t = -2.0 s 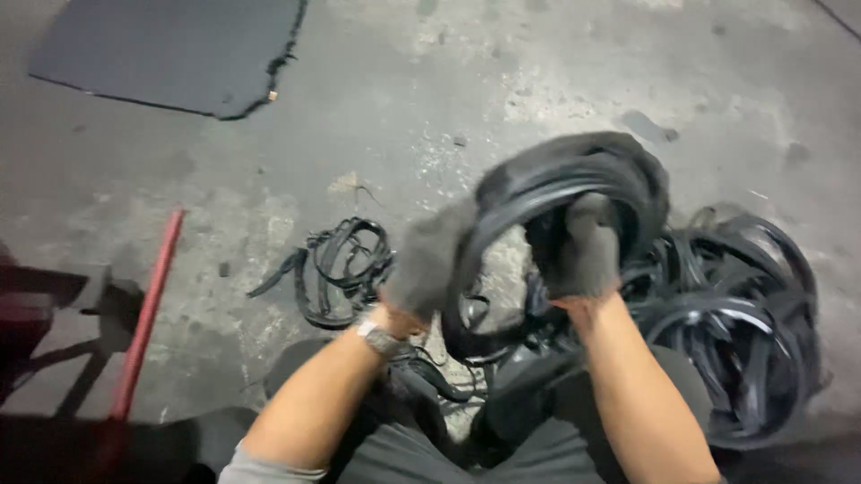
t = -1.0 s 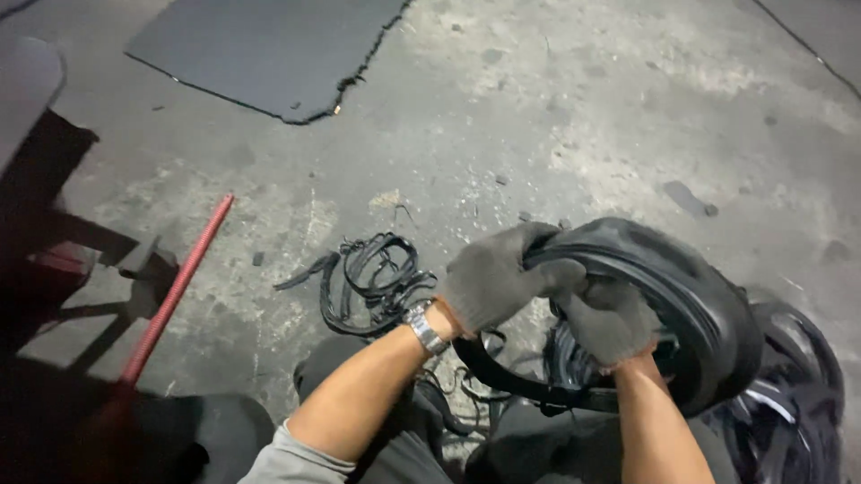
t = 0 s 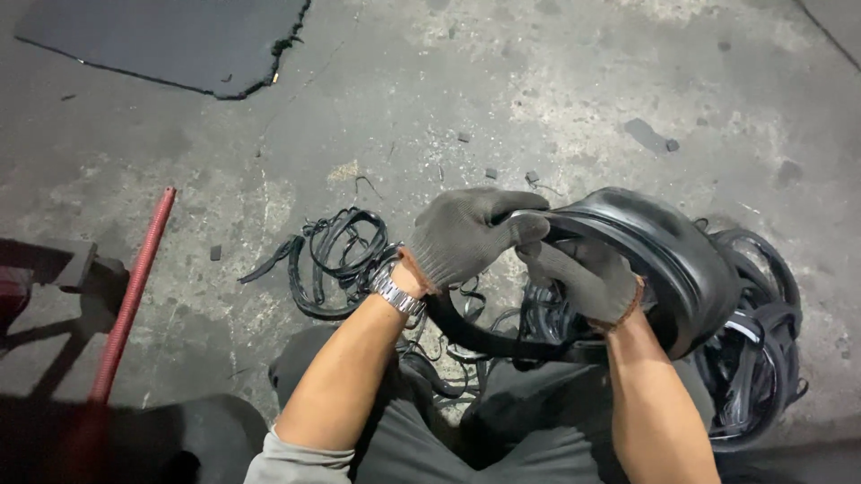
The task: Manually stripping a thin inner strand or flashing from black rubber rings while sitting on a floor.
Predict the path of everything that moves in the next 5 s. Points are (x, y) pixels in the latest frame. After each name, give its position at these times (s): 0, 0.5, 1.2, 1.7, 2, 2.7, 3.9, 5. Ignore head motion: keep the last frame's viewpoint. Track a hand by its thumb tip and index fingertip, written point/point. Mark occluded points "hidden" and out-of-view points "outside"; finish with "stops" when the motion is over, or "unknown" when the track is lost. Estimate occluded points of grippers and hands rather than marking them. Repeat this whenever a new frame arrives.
black rubber ring: (585, 273) (615, 283) (445, 153) (471, 163) (529, 194) (612, 230) (389, 152) (508, 252)
thin black rubber strip: hidden hidden (608, 173) (524, 213) (528, 201) hidden (420, 306) hidden
left hand: (540, 222)/(538, 204) (562, 231)/(560, 208) (325, 100)/(340, 142) (379, 127)/(390, 146) (450, 165)/(447, 175) (548, 216)/(558, 165) (360, 157)/(352, 139) (485, 219)/(495, 223)
right hand: (531, 250)/(527, 250) (565, 271)/(564, 259) (598, 317)/(591, 307) (538, 266)/(536, 255) (585, 197)/(553, 200) (570, 253)/(571, 240) (445, 322)/(445, 277) (537, 229)/(525, 242)

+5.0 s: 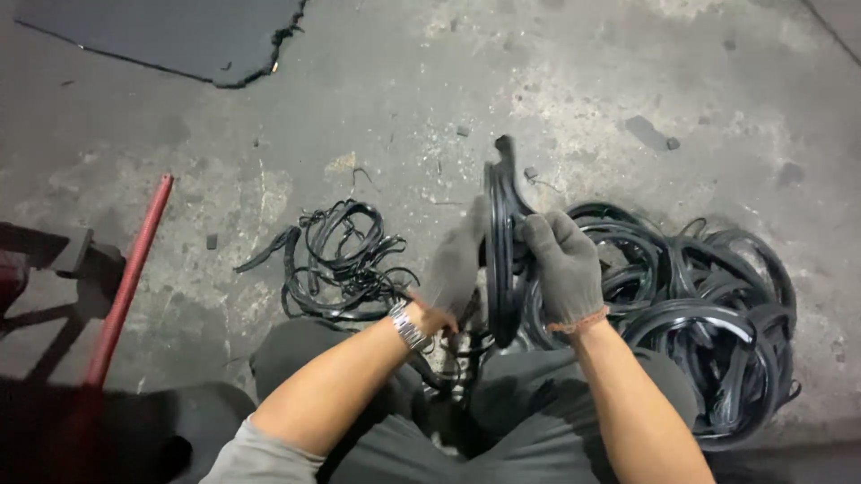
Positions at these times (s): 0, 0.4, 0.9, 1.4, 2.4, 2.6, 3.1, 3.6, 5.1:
black rubber ring: (503, 245) (505, 237) (521, 250) (427, 158) (515, 246) (515, 243) (444, 198) (412, 180) (514, 241)
long black rubber strip: hidden hidden hidden (585, 197) hidden hidden (578, 234) (490, 280) (502, 299)
left hand: (481, 212)/(492, 217) (509, 234)/(511, 243) (523, 226)/(516, 247) (298, 123)/(345, 153) (498, 249)/(496, 214) (497, 257)/(494, 228) (390, 162)/(392, 141) (315, 148)/(331, 123) (489, 214)/(492, 208)
right hand: (532, 222)/(520, 236) (527, 227)/(530, 238) (567, 215)/(557, 235) (623, 210)/(607, 223) (544, 216)/(535, 238) (516, 231)/(506, 256) (630, 270)/(635, 317) (553, 339)/(543, 310) (545, 234)/(537, 246)

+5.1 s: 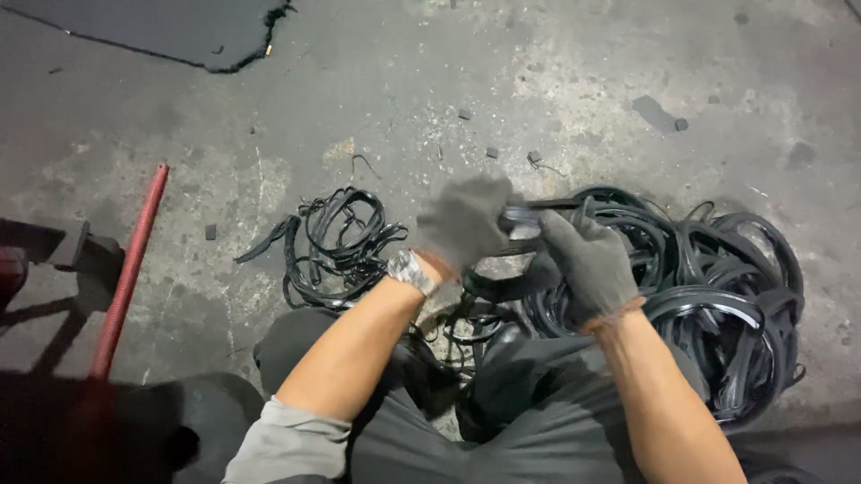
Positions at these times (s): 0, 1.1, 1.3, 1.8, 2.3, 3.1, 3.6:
black rubber ring: (518, 229) (396, 143) (429, 177) (448, 186) (454, 169) (460, 226) (335, 95)
long black rubber strip: (504, 286) (463, 254) (464, 275) (486, 299) (481, 287) (517, 339) (448, 277)
left hand: (493, 201)/(496, 195) (317, 109)/(319, 85) (389, 118)/(376, 107) (375, 125)/(379, 114) (399, 117)/(367, 82) (451, 171)/(441, 166) (318, 74)/(309, 83)
right hand: (549, 221)/(541, 233) (519, 254)/(530, 237) (529, 216)/(524, 231) (515, 267)/(528, 235) (542, 247)/(567, 251) (588, 278)/(593, 290) (453, 262)/(440, 253)

